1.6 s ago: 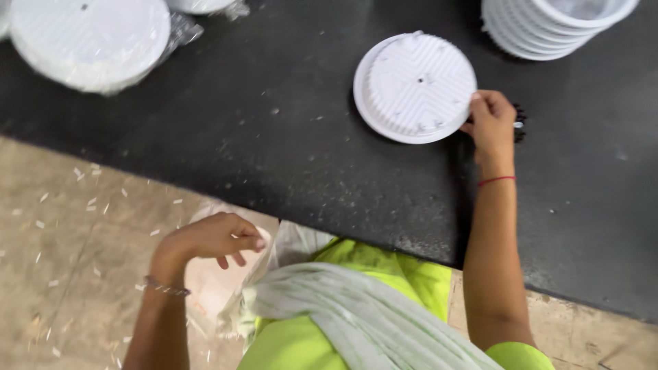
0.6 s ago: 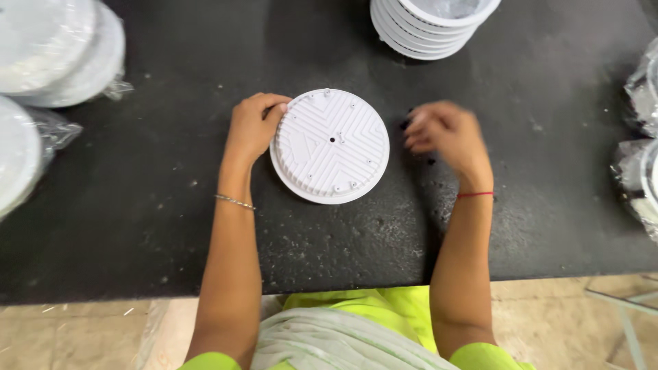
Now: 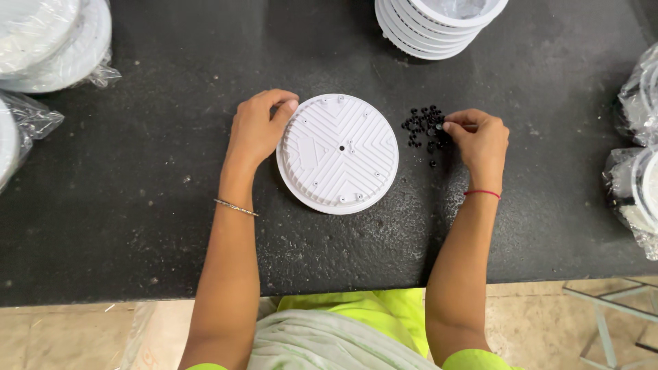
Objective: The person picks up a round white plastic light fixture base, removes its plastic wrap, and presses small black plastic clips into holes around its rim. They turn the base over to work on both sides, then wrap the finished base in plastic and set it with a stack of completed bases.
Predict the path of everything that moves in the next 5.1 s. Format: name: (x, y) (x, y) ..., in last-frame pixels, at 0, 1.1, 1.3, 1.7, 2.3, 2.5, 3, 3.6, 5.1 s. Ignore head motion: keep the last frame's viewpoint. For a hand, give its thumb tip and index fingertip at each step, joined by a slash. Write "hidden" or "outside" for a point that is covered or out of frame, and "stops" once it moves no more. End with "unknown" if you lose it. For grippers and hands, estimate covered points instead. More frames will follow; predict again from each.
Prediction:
small black plastic clip: (440, 126) (341, 147) (340, 147) (339, 149) (340, 150) (339, 151) (338, 152) hidden (339, 151)
left hand: (293, 101)/(292, 97) (276, 95)/(274, 90) (274, 93)/(273, 90) (269, 90)/(267, 86) (270, 94)/(269, 92) (270, 94)/(268, 91) (269, 96)/(266, 91) stops
right hand: (450, 125)/(452, 116) (349, 143)/(342, 137) (349, 139)/(340, 134) (348, 152)/(342, 138) (347, 154)/(343, 141) (346, 154)/(341, 141) (350, 156)/(344, 142) (354, 172)/(335, 156) (373, 185)/(339, 153)

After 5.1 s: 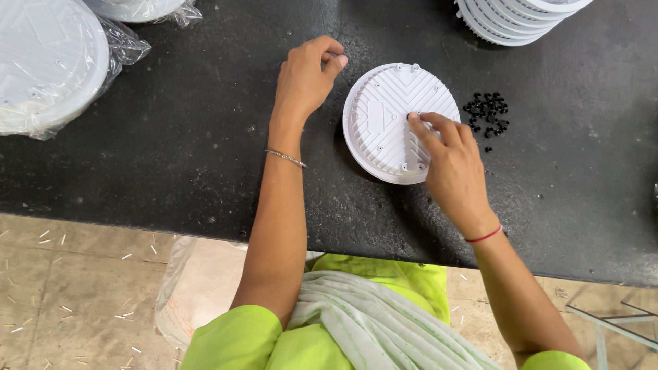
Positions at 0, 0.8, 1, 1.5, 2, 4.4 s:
round white plastic fixture base: (401, 123) (401, 123) (401, 123) (432, 142) (617, 6) hidden
small black plastic clip: (410, 115) (427, 128) (431, 131) (439, 137) outside hidden
left hand: (343, 59)/(339, 51) (344, 62)/(340, 53) (348, 61)/(345, 53) (375, 84)/(377, 73) (347, 52)/(345, 45) (336, 40)/(336, 44)
right hand: (438, 154)/(412, 117) (434, 134)/(410, 121) (439, 138)/(411, 122) (492, 163)/(474, 152) (617, 55)/(639, 37) (359, 221)/(359, 211)

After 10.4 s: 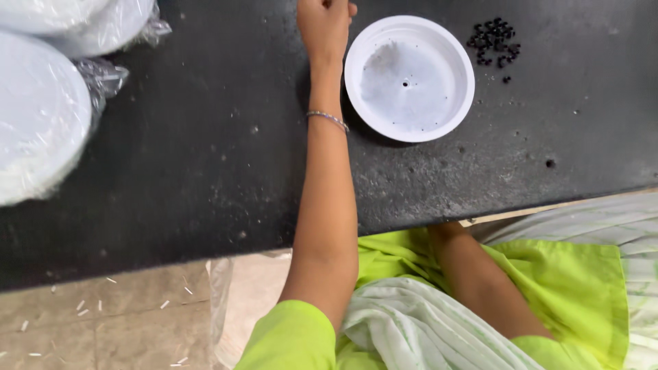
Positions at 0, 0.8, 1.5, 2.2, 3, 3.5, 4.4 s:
right hand: (402, 189)/(404, 189) (412, 200)/(415, 200) (406, 209)/(408, 207) (402, 201)/(404, 199) (422, 216)/(424, 208) (513, 32)/(496, 28) (507, 14)/(500, 8)

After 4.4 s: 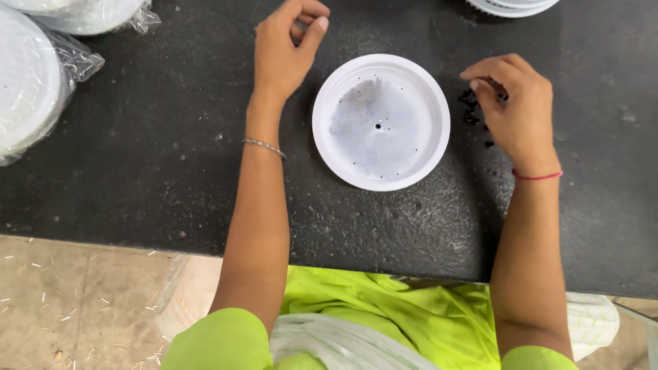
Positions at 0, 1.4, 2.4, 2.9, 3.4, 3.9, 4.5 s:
round white plastic fixture base: (380, 122) (383, 119) (388, 115) (388, 114) (388, 115) (386, 116) (404, 89)
left hand: (321, 21)/(322, 14) (330, 65)/(348, 56) (322, 83)/(340, 74) (328, 89)/(342, 80) (322, 97)/(339, 84) (312, 124)/(332, 106) (316, 80)/(327, 67)
right hand: (479, 84)/(470, 77) (452, 143)/(433, 127) (452, 149)/(434, 130) (450, 148)/(434, 129) (450, 145)/(434, 128) (456, 138)/(434, 118) (469, 104)/(466, 93)

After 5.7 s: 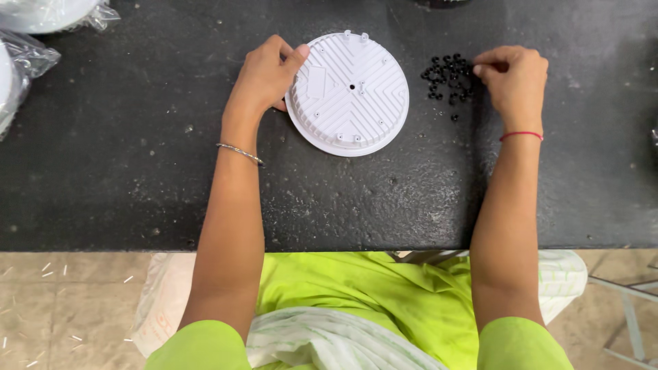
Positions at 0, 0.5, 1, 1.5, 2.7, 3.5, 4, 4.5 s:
small black plastic clip: hidden hidden (476, 75) (476, 79) (359, 77) (358, 83) stops
left hand: (306, 48)/(292, 62) (305, 39)/(294, 60) (288, 40)/(295, 64) (292, 39)/(294, 65) (310, 52)/(300, 61) (311, 51)/(302, 62) (310, 50)/(300, 60) (307, 56)/(297, 63)
right hand: (480, 69)/(480, 56) (469, 74)/(477, 63) (490, 77)/(489, 63) (484, 81)/(484, 68) (366, 84)/(360, 68) (364, 90)/(361, 71) (420, 50)/(434, 21) (534, 54)/(561, 28)

